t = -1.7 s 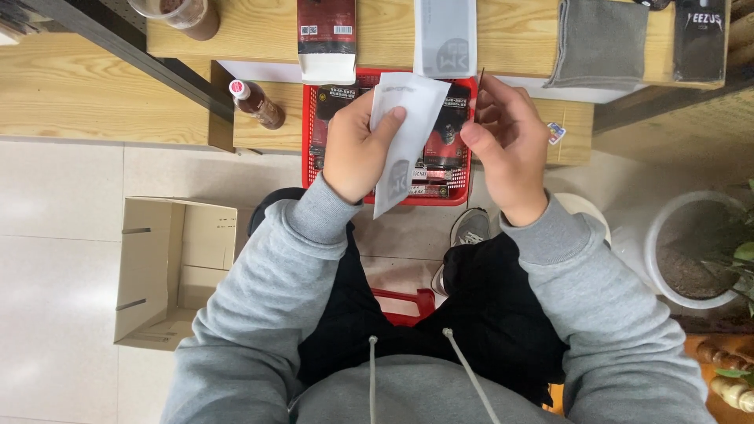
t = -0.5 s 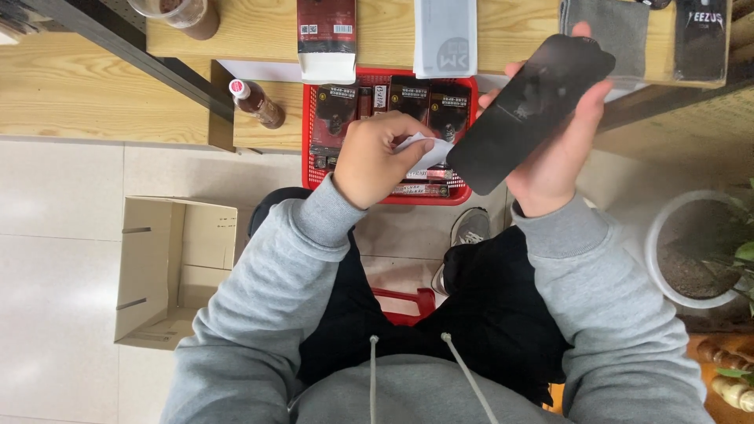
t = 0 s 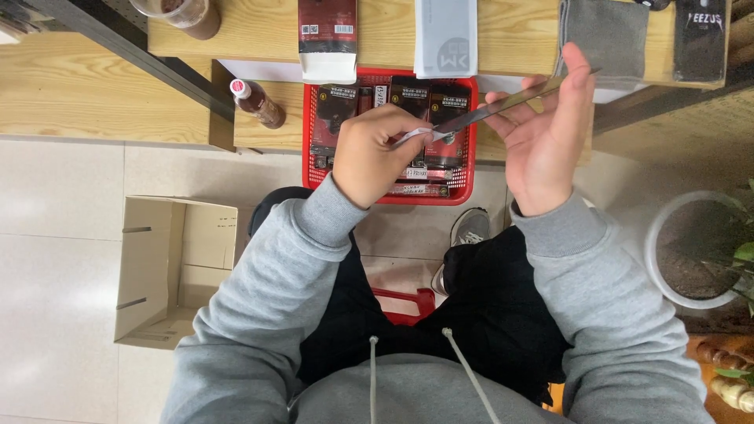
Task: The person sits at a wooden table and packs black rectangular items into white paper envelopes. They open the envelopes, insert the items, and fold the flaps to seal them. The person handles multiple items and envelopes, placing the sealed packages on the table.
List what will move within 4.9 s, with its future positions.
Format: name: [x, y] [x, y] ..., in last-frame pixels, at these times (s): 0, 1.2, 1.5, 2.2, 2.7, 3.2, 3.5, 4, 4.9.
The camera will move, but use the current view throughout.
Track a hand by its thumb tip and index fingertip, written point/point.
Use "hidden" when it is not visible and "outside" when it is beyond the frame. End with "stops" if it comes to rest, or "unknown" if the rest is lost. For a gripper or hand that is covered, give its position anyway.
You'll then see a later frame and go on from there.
white paper envelope: [415, 137] [413, 170] [408, 171] [428, 161] [425, 165] [394, 144] [415, 124] [451, 155] [433, 159]
black screen protector: [509, 102] [450, 113] hidden hidden hidden hidden hidden hidden hidden
left hand: [429, 135]/[431, 136] [433, 134]/[432, 137] [431, 119]/[431, 116] [444, 144]/[441, 126] [446, 141]/[440, 125] [356, 72]/[346, 118] [398, 98]/[401, 95] [448, 148]/[422, 154] [441, 130]/[427, 148]
right hand: [583, 76]/[566, 47] [474, 117]/[464, 80] [425, 154]/[422, 115] [446, 135]/[455, 112] [447, 133]/[448, 117] [396, 207]/[405, 228] [404, 189]/[404, 207] [496, 109]/[484, 120] [484, 98]/[481, 101]

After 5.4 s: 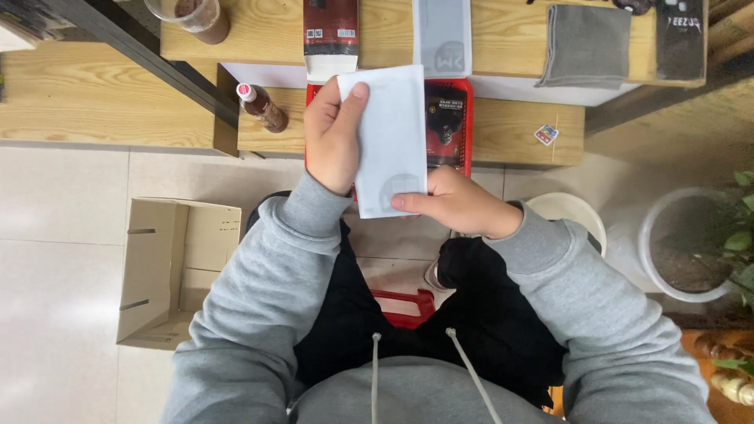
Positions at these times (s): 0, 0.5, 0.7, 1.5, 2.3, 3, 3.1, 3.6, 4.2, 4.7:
white paper envelope: [389, 141] [388, 134] [403, 114] [340, 12] outside outside outside [345, 7] stops
white paper envelope: [443, 32] [443, 32] [443, 32] [443, 32] [443, 32] [443, 32] [443, 32] [460, 22] [469, 24] [456, 16]
left hand: [360, 85]/[370, 99] [346, 90]/[351, 101] [369, 66]/[366, 74] [309, 22]/outside [370, 41]/[320, 6] [375, 40]/[330, 5] [394, 46]/[365, 2] [409, 83]/[411, 56] [419, 33]/[439, 76] [416, 65]/[439, 74]
right hand: [394, 203]/[391, 208] [399, 192]/[398, 203] [406, 174]/[425, 201] [437, 68]/[438, 77] [441, 70]/[482, 39] [443, 66]/[481, 37] [434, 75]/[474, 34] [439, 89]/[449, 56] [469, 67]/[458, 59] [440, 150]/[435, 160]

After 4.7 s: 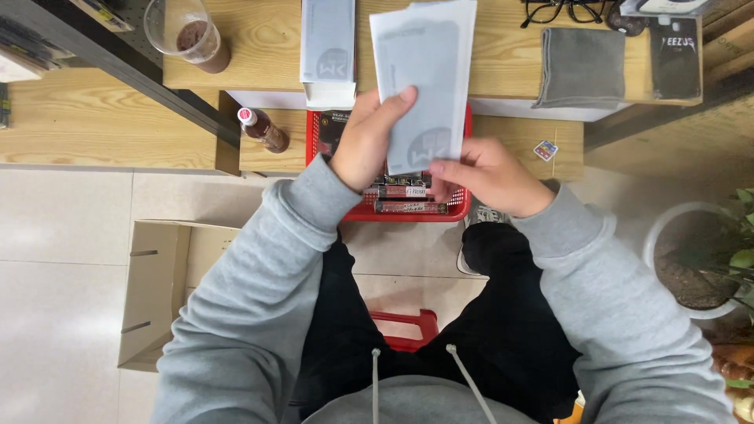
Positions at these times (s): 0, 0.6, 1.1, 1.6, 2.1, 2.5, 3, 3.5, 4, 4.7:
white paper envelope: [422, 88] [434, 150] [441, 154] [447, 202] [466, 258] [466, 250] [473, 271] [470, 262] [433, 309] [408, 281]
black screen protector: hidden hidden [447, 79] [467, 130] [508, 188] [496, 173] [528, 163] [545, 156] [456, 226] [429, 199]
left hand: [405, 87]/[428, 94] [392, 92]/[482, 123] [412, 128]/[471, 149] [456, 181]/[472, 184] [493, 250]/[510, 239] [487, 230]/[507, 209] [462, 260]/[527, 228] [456, 250]/[527, 247] [426, 177]/[500, 209] [397, 157]/[461, 166]
right hand: [433, 167]/[428, 178] [418, 211]/[428, 225] [429, 198]/[424, 196] [526, 158]/[462, 103] [571, 153]/[484, 113] [555, 195]/[463, 124] [607, 105]/[529, 91] [639, 74]/[577, 64] [524, 130]/[450, 144] [470, 204]/[449, 134]

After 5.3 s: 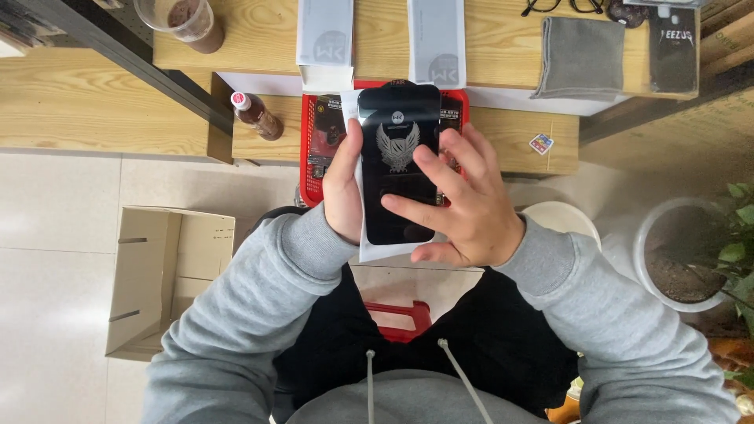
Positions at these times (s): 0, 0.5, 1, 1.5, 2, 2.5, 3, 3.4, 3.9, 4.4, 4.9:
white paper envelope: [379, 252] [365, 247] [399, 267] [401, 273] [366, 259] [396, 273] [397, 277] [397, 278] [380, 271] [394, 280] [392, 282]
black screen protector: [399, 165] [386, 155] [413, 181] [419, 189] [398, 169] [413, 188] [419, 193] [419, 193] [403, 174] [420, 198] [432, 209]
left hand: [356, 121]/[436, 123] [332, 111]/[423, 125] [374, 136]/[443, 131] [386, 141]/[458, 157] [356, 121]/[433, 140] [380, 140]/[444, 135] [387, 146]/[444, 149] [388, 143]/[461, 167] [362, 132]/[439, 151] [381, 144]/[430, 122] [412, 166]/[431, 137]
right hand: [420, 264]/[385, 202] [412, 293]/[373, 240] [441, 248]/[400, 185] [476, 187]/[454, 115] [415, 300]/[369, 256] [446, 239]/[399, 176] [478, 196]/[435, 132] [483, 188]/[447, 118] [406, 307]/[363, 254] [429, 250]/[391, 185] [452, 216]/[432, 139]

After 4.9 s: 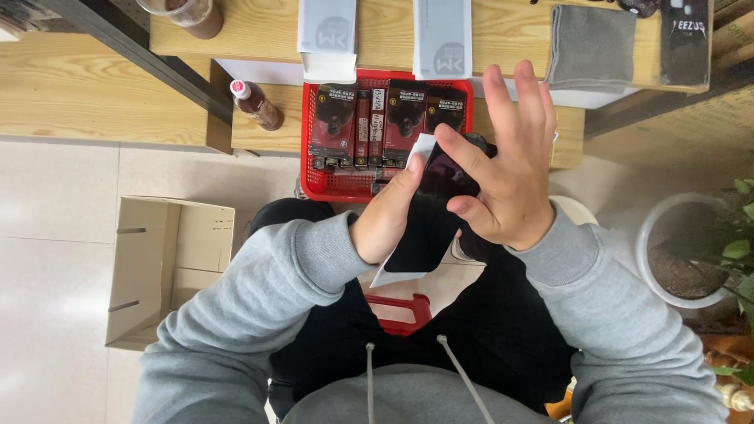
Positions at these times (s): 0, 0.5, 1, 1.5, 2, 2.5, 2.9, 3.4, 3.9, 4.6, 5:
white paper envelope: [395, 277] [402, 142] [384, 131] [380, 124] [389, 246] [377, 218] [369, 215] [377, 222] [372, 215] [386, 193] [408, 164]
black screen protector: [436, 203] [430, 193] [426, 182] [427, 181] [395, 153] [356, 127] [373, 138] [360, 138] [381, 146] [413, 171] [434, 181]
left hand: [417, 158]/[436, 129] [408, 161]/[445, 128] [388, 141]/[461, 147] [390, 135]/[447, 139] [347, 111]/[428, 104] [299, 92]/[385, 83] [315, 99]/[329, 56] [296, 95]/[336, 64] [327, 105]/[343, 70] [407, 144]/[404, 81] [426, 170]/[444, 104]
right hand: [458, 210]/[438, 130] [467, 193]/[461, 109] [474, 190]/[474, 97] [468, 199]/[478, 100] [453, 221]/[433, 134] [452, 270]/[416, 191] [433, 284]/[391, 221] [454, 266]/[423, 195] [441, 284]/[404, 220] [445, 269]/[400, 209] [461, 244]/[421, 180]

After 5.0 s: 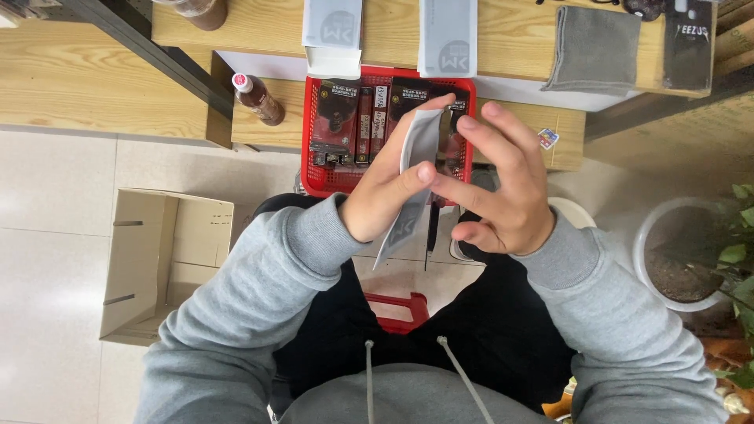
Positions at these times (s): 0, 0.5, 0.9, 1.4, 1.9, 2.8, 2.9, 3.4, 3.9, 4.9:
white paper envelope: [415, 159] [429, 168] [426, 163] [410, 143] [411, 140] [409, 136] [410, 137] [409, 137] [415, 138] [422, 191]
black screen protector: [441, 177] [441, 189] [447, 165] [501, 163] [507, 167] [504, 163] [505, 164] [504, 161] [502, 171] [512, 160]
left hand: [433, 165]/[451, 100] [466, 208]/[463, 117] [468, 205]/[439, 103] [433, 149]/[424, 96] [432, 147]/[425, 102] [425, 140]/[427, 101] [425, 139]/[427, 101] [423, 140]/[424, 105] [426, 143]/[438, 114] [432, 152]/[440, 147]
right hand: [467, 240]/[427, 176] [483, 209]/[459, 141] [456, 173]/[460, 98] [559, 98]/[480, 83] [577, 114]/[496, 86] [578, 110]/[503, 70] [576, 110]/[502, 69] [574, 110]/[505, 69] [564, 127]/[501, 76] [583, 105]/[511, 67]

